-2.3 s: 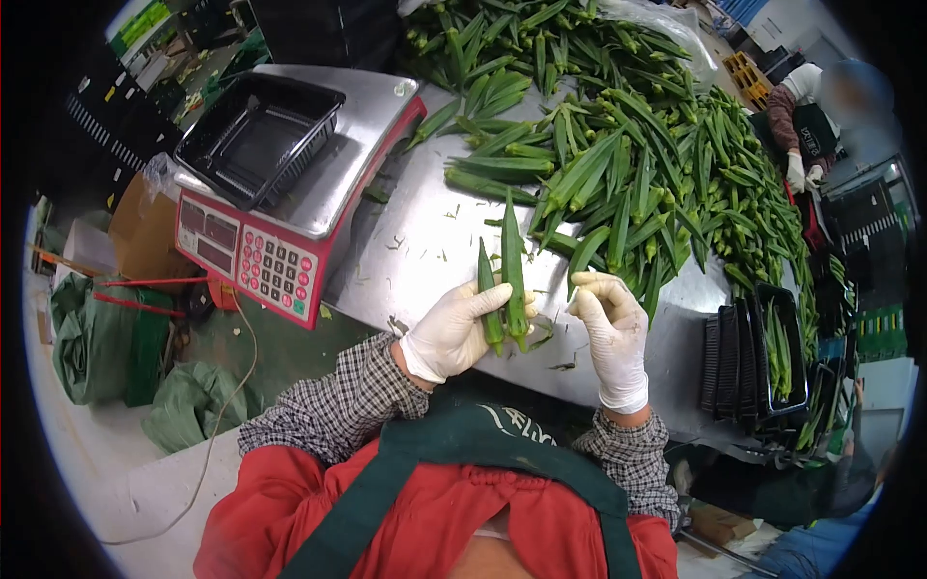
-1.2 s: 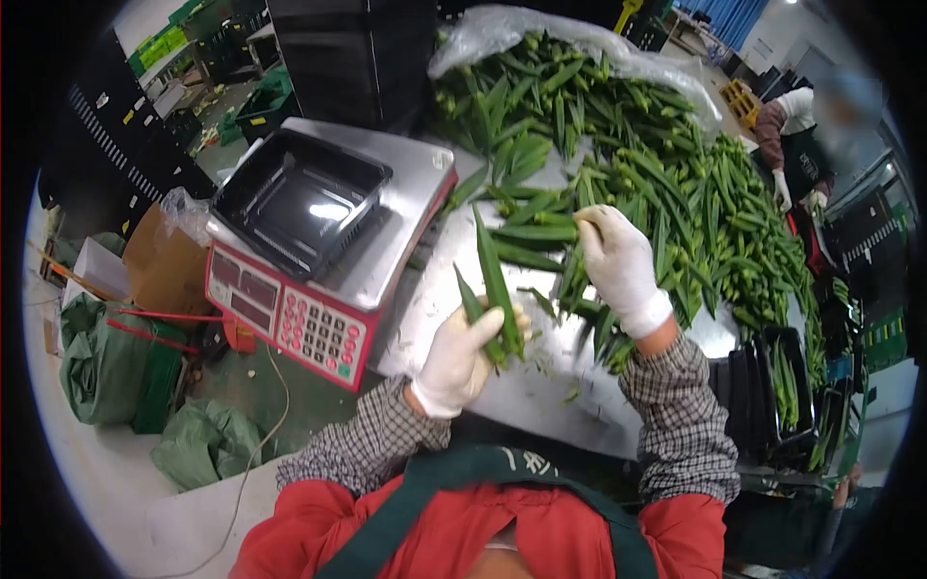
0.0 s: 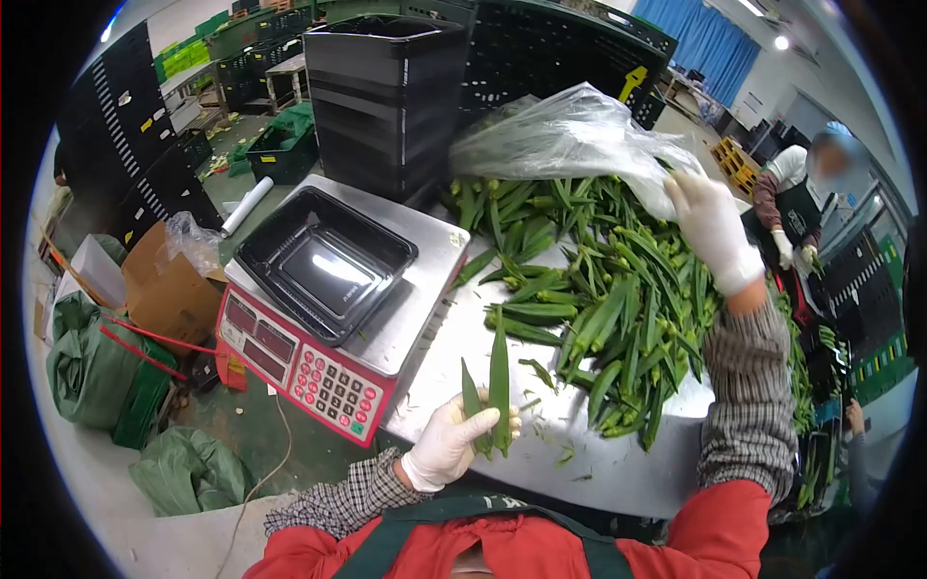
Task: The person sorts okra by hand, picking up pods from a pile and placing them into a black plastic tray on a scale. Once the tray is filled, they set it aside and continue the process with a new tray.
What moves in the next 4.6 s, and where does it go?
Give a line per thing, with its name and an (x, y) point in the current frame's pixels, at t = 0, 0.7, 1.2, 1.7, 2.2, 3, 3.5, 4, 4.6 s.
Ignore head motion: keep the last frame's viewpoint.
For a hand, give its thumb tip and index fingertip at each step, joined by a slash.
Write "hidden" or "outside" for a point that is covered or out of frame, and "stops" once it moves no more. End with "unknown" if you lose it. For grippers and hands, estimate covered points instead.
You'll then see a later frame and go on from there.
bunch of green okra pods: (490, 397) (536, 335) (541, 345) (530, 336) (521, 325) (496, 319) (500, 315) (488, 312) (502, 306)
clear plastic bag: (577, 142) (585, 223) (577, 220) (568, 221) (563, 216) (557, 216) stops
left hand: (493, 413)/(504, 398) (542, 334)/(553, 315) (546, 349)/(554, 335) (534, 345)/(545, 330) (524, 332)/(533, 311) (499, 327)/(509, 310) (504, 326)/(509, 305) (493, 317)/(501, 301) (506, 325)/(512, 302)
right hand: (666, 183)/(671, 186) (574, 393)/(568, 379) (568, 347)/(571, 348) (567, 368)/(551, 347) (570, 368)/(562, 361) (553, 369)/(554, 357) (531, 372)/(533, 355) (548, 370)/(550, 362) (541, 371)/(542, 369)

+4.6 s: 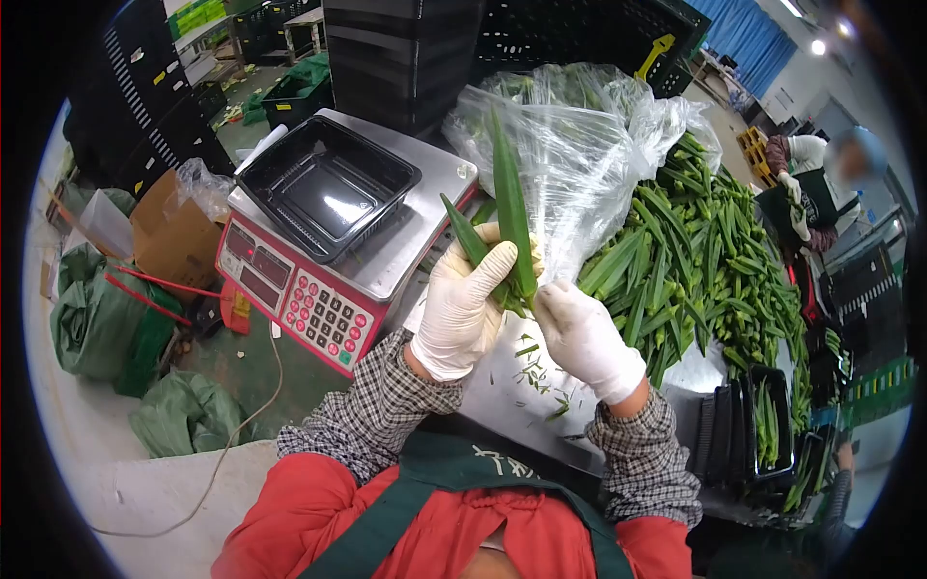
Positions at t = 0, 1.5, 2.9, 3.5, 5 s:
bunch of green okra pods: (501, 229) (481, 258) (536, 356) (505, 348) (328, 198)
long green okra pod: hidden hidden hidden (598, 273) (346, 163)
left hand: (504, 247)/(512, 227) (465, 258)/(497, 236) (563, 351)/(573, 340) (525, 348)/(544, 338) (527, 346)/(536, 323)
right hand: (539, 309)/(541, 306) (520, 374)/(519, 337) (641, 340)/(650, 315) (622, 307)/(640, 278) (644, 279)/(647, 291)

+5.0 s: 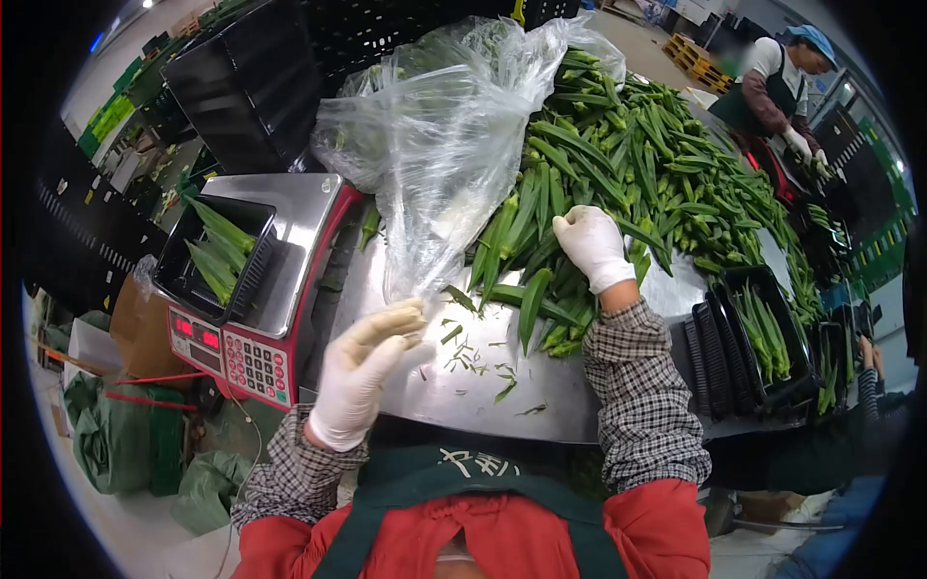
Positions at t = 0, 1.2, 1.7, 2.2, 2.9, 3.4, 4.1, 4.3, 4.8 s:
slim dark green okra pod: hidden hidden hidden (613, 324) (613, 324) (637, 361) (472, 376) (492, 396) (492, 416)
long curved okra pod: hidden hidden hidden hidden hidden hidden (615, 348) (593, 393) (534, 409)
left hand: (399, 342)/(412, 313) (457, 359)/(468, 338) (418, 377)/(424, 361) (418, 379)/(425, 365) (454, 382)/(465, 371) (525, 403)/(537, 391) (484, 358)/(508, 356) (508, 381)/(528, 378) (517, 426)/(529, 420)
right hand: (556, 218)/(568, 229) (622, 340)/(623, 327) (562, 153)/(576, 153) (584, 146)/(584, 164) (652, 414)/(657, 403) (626, 393)/(617, 395) (668, 367)/(665, 367) (644, 375)/(636, 381) (579, 354)/(557, 360)

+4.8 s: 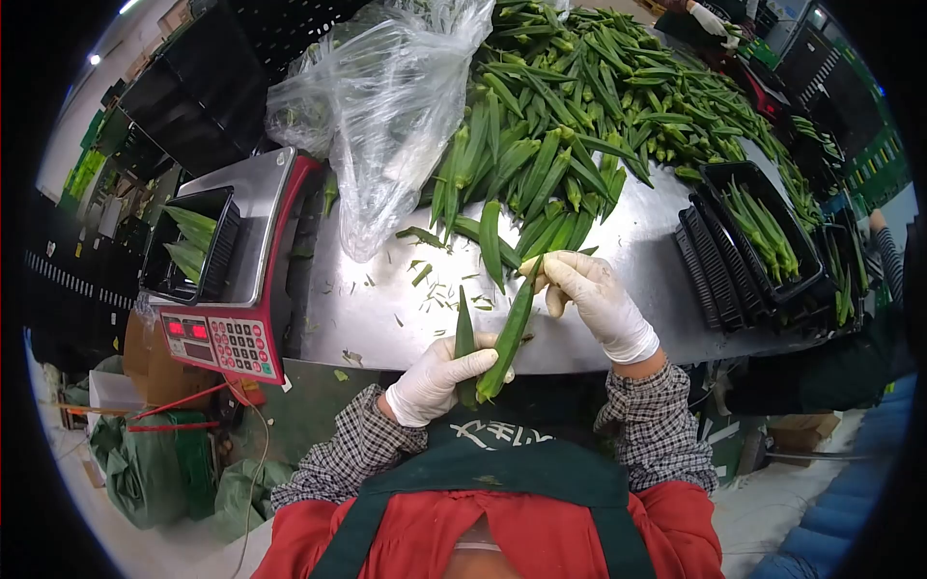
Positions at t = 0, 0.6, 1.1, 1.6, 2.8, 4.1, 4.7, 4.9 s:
clear plastic bag: (388, 104) (388, 104) (388, 104) (388, 87) (377, 85) stops
slim dark green okra pod: (465, 347) (470, 356) (466, 357) (331, 303) (345, 289) (350, 290) (338, 304) (348, 296)
long curved okra pod: (510, 333) (512, 345) (505, 334) (346, 262) (361, 253) (356, 249) (354, 268) (360, 265)
left hand: (492, 353)/(509, 348) (492, 359)/(518, 356) (486, 354)/(511, 345) (342, 286)/(359, 266) (362, 275)/(368, 249) (375, 286)/(349, 247) (354, 293)/(352, 252) (374, 294)/(354, 252)
right hand: (547, 264)/(526, 276) (534, 270)/(516, 292) (535, 256)/(497, 286) (395, 205)/(382, 202) (367, 198)/(362, 210) (356, 200)/(354, 202) (360, 207)/(355, 211) (353, 216)/(355, 224)

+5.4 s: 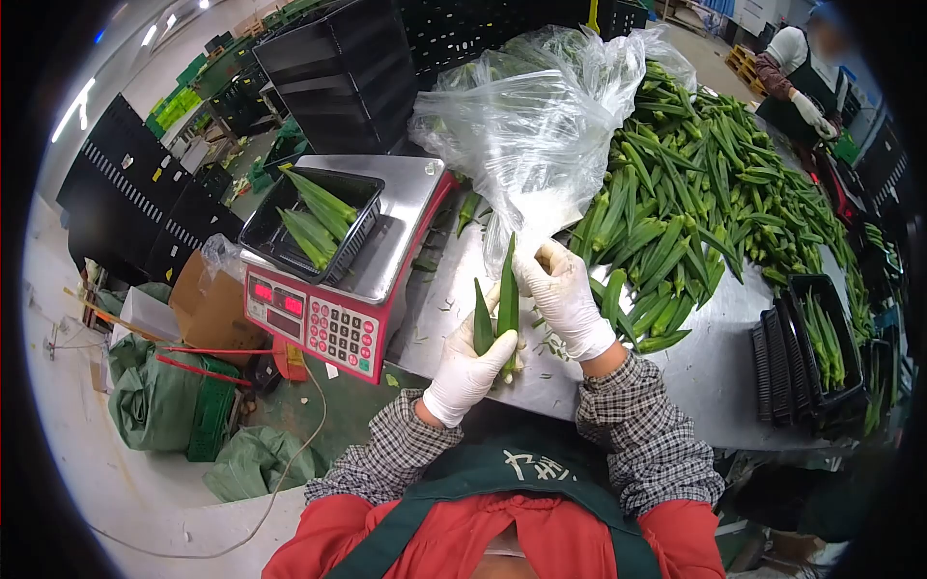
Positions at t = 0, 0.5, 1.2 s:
slim dark green okra pod: (482, 326) (467, 332) (472, 349)
long curved okra pod: (508, 301) (499, 308) (503, 320)
left hand: (516, 337)/(504, 287) (494, 333)/(498, 289) (493, 345)/(509, 306)
right hand: (516, 249)/(514, 259) (530, 246)/(520, 242) (532, 233)/(517, 245)

